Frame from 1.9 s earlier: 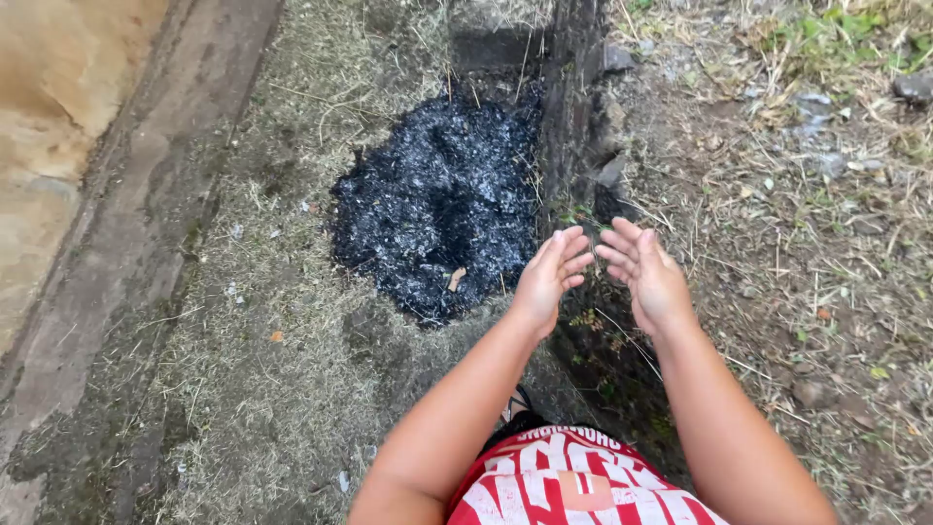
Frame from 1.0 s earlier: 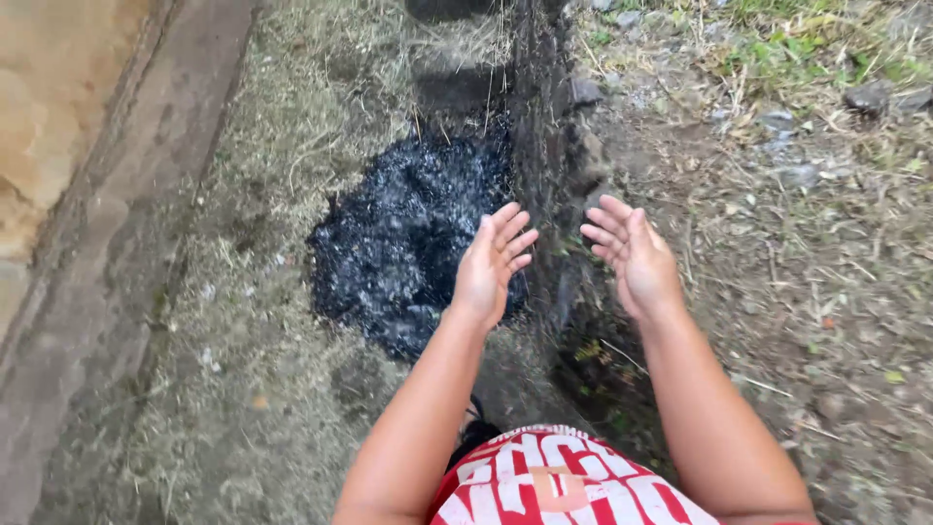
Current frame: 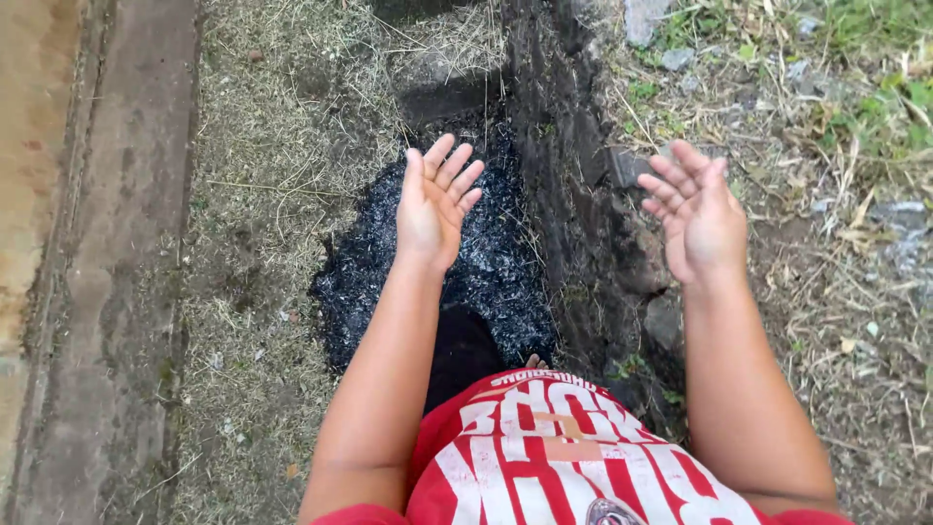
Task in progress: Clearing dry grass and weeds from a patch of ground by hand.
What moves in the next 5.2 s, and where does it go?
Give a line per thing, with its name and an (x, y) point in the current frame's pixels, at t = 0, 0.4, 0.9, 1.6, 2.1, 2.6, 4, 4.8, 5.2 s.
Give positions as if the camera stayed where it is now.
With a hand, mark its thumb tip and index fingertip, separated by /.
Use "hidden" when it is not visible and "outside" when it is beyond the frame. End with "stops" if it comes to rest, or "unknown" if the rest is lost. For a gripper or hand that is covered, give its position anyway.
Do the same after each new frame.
left hand: (409, 153)/(451, 135) (542, 8)/(579, 14) outside outside outside outside outside outside outside
right hand: (724, 161)/(676, 149) (780, 79)/(739, 70) outside outside outside outside outside outside outside

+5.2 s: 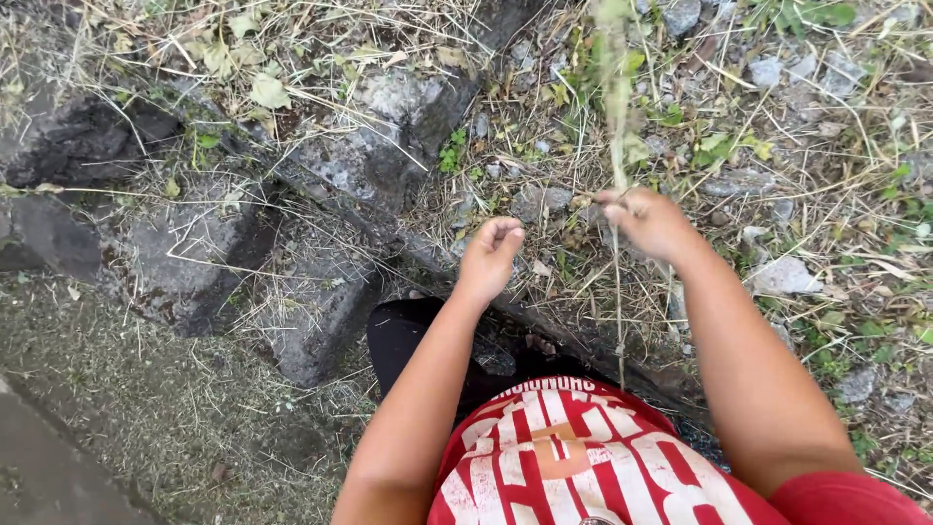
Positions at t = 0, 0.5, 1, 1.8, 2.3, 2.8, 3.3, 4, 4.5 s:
bunch of long dry weed stalks: (617, 139) (614, 152) outside (728, 225) (622, 224) (707, 180) (674, 153) (630, 101) (717, 81)
left hand: (520, 233)/(520, 227) (584, 244)/(573, 212) (608, 267)/(584, 203) (612, 196)/(607, 191) (578, 277)/(590, 237) (667, 203)/(687, 181) (655, 231)/(666, 164) (555, 220)/(544, 163) (567, 227)/(549, 161)
right hand: (609, 206)/(602, 198) (605, 208)/(588, 221) outside (682, 259)/(683, 251) (597, 296)/(606, 275) (693, 227)/(703, 227) (645, 189)/(649, 169) (588, 183)/(621, 128) (692, 130)/(694, 123)

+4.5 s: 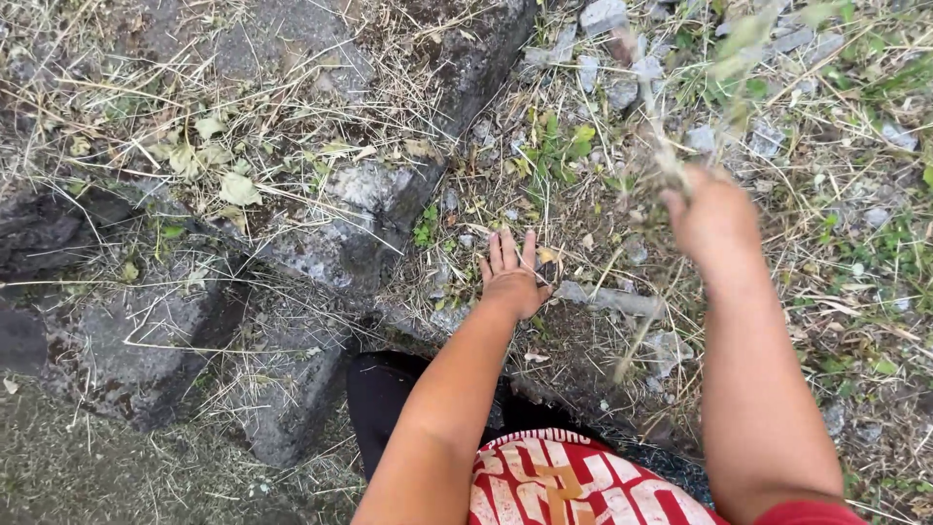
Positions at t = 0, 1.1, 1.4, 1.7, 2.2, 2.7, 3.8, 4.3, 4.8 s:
bunch of long dry weed stalks: (675, 160) (659, 140) (653, 153) (812, 173) (697, 150) (705, 164) (713, 116) (532, 177) (532, 177)
left hand: (550, 291)/(526, 229) (552, 299)/(527, 229) (550, 299)/(526, 228) (551, 300)/(526, 229) (550, 297)/(525, 228) (550, 298)/(526, 227) (551, 300)/(527, 228) (551, 301)/(527, 231) (544, 272)/(504, 223)
right hand: (659, 203)/(659, 195) (635, 219)/(662, 161) (642, 212)/(657, 197) (755, 235)/(764, 233) (679, 210)/(693, 202) (677, 217)/(679, 220) (688, 117)/(689, 114) (605, 198)/(639, 164) (602, 293)/(610, 279)

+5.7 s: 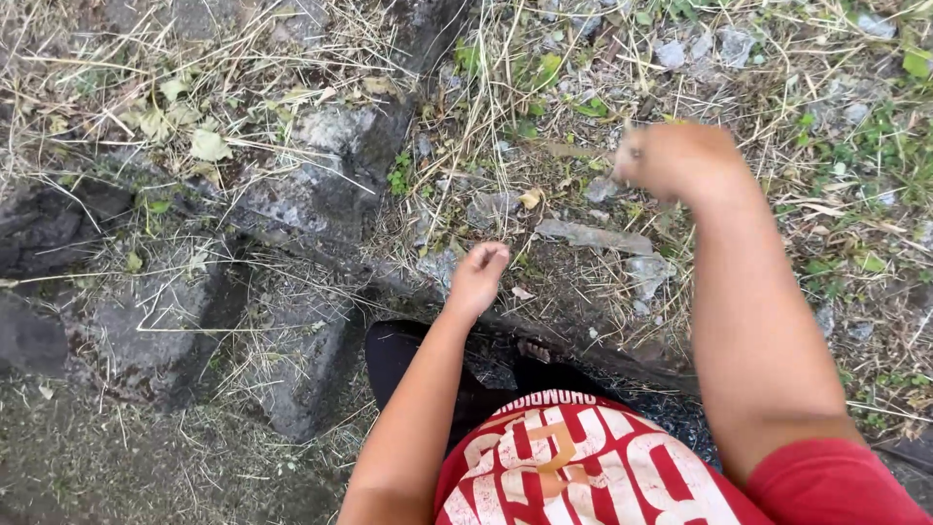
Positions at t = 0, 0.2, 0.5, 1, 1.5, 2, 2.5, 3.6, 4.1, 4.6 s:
small dark forked twig: (612, 152) (587, 60) hidden hidden hidden hidden hidden hidden hidden hidden
small tuft of dry grass: hidden hidden hidden hidden (639, 264) (680, 258) (470, 16) hidden hidden hidden
thin bent straw stalk: hidden hidden hidden hidden hidden hidden (614, 323) (617, 317) (660, 275) (683, 314)
left hand: (501, 253)/(505, 250) (543, 296)/(530, 260) (529, 294)/(532, 293) (610, 133)/(564, 76) (657, 286)/(648, 239) (670, 269)/(671, 267) (515, 46)/(431, 4) (654, 280)/(656, 288) (708, 200)/(708, 215) (737, 250)/(732, 270)
right hand: (610, 166)/(618, 164) (611, 75)/outside (702, 213)/(733, 177) (692, 239)/(731, 206) (697, 255)/(741, 241) (729, 272)/(737, 264) (695, 272)/(707, 258) (804, 272)/(845, 270) (776, 270)/(795, 257) (833, 208)/(828, 208)

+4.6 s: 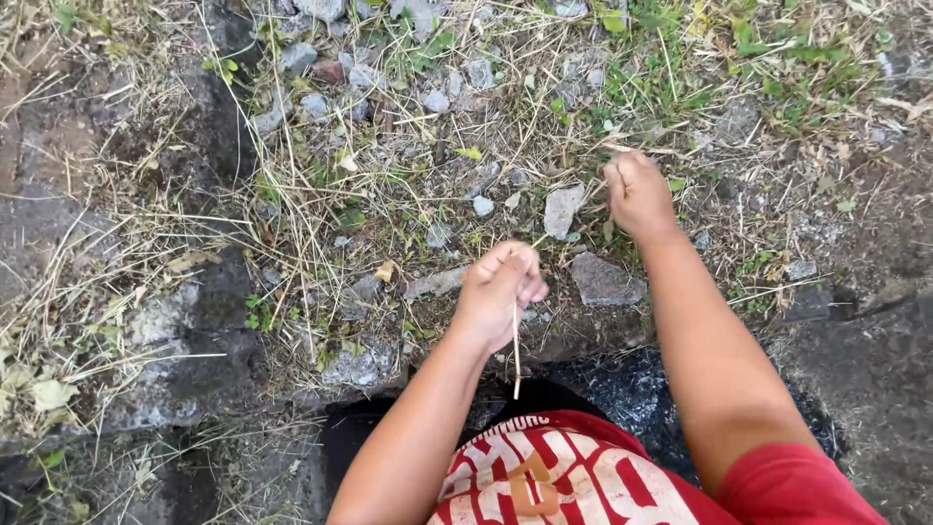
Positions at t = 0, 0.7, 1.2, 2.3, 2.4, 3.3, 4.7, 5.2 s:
flat pale angular stone: (563, 210) (481, 235) (467, 253) stops
clump of dry grass with wilted leaves: (29, 376) (29, 376) (29, 376) (29, 376) (29, 376) (29, 376) outside (217, 184)
thin bent straw stalk: (516, 328) (359, 306) (168, 169) hidden hidden hidden hidden hidden
left hand: (528, 253)/(532, 272) (341, 212)/(336, 244) (225, 200)/(239, 201) (369, 301)/(372, 287) (379, 300)/(383, 289) (429, 299)/(430, 284) (107, 330)/(77, 332) (325, 217)/(302, 167)
right hand: (606, 166)/(605, 168) (484, 270)/(478, 281) (478, 241)/(484, 206) (562, 158)/(586, 125) (590, 180)/(612, 142) (378, 214)/(376, 208) (181, 344)/(172, 329) (298, 240)/(305, 246)

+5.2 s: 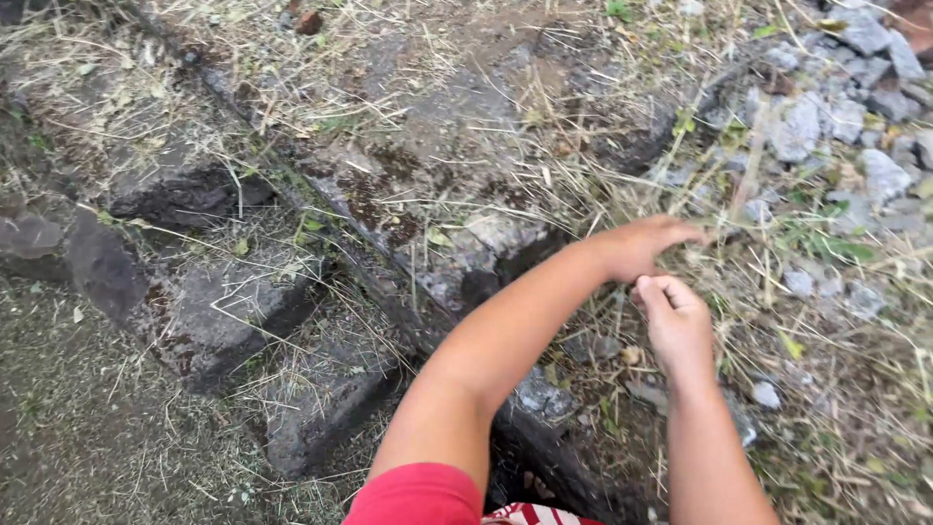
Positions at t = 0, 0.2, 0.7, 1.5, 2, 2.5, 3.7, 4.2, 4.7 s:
clump of dry grass with wilted leaves: (678, 211) (639, 309) stops
handful of dry leaf litter: hidden hidden hidden hidden hidden hidden hidden (779, 484) outside
left hand: (667, 283)/(699, 241) (619, 234)/(620, 207) (669, 210)/(649, 199) (663, 347)/(659, 316) (711, 454)/(734, 411) (712, 469)/(728, 422) (704, 470)/(721, 424) (719, 487)/(725, 431) (725, 489)/(733, 435)
right hand: (643, 282)/(638, 288) (648, 302)/(639, 304) (634, 367)/(627, 364) (626, 362)/(624, 361) (760, 420)/(781, 404) (771, 483)/(774, 458) outside/(924, 487) (766, 489)/(771, 495) outside

